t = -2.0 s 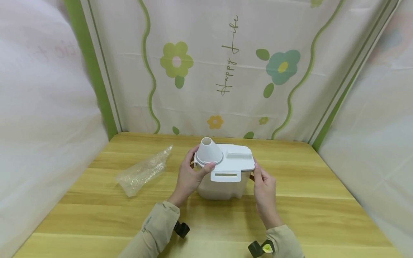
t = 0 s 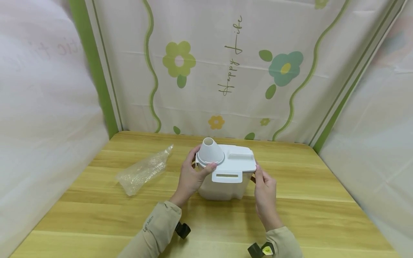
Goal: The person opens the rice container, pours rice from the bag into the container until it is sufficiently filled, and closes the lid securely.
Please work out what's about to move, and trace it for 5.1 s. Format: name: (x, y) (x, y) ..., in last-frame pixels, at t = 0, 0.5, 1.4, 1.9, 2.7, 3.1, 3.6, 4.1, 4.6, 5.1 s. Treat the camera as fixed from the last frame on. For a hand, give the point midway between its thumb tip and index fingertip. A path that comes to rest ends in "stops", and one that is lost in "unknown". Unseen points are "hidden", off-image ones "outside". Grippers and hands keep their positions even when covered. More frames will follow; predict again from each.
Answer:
left hand: (209, 155) (209, 155) (209, 155) (208, 155) (208, 155) (201, 158) (203, 165) (200, 157) (199, 147) (195, 143)
right hand: (253, 166) (253, 167) (254, 167) (254, 166) (256, 155) (255, 145) (244, 145) (244, 149) (246, 156) (249, 161)

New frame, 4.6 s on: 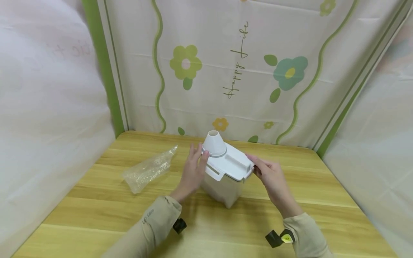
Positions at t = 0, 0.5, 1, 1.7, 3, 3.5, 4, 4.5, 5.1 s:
left hand: (204, 148) (200, 144) (203, 155) (204, 156) (203, 159) stops
right hand: (249, 158) (252, 163) (245, 161) (239, 166) (238, 165) (237, 169) (233, 175) stops

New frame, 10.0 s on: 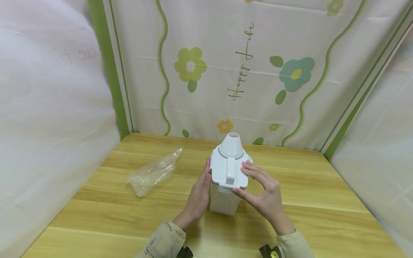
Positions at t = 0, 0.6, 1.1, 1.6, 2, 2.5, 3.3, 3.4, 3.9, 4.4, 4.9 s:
left hand: (208, 167) (208, 167) (208, 167) (207, 168) (208, 168) (209, 168) (210, 169) (209, 169) (212, 168) (222, 171) (224, 173)
right hand: (238, 182) (238, 182) (237, 182) (237, 182) (237, 182) (237, 182) (237, 182) (237, 182) (238, 182) (249, 174) (252, 171)

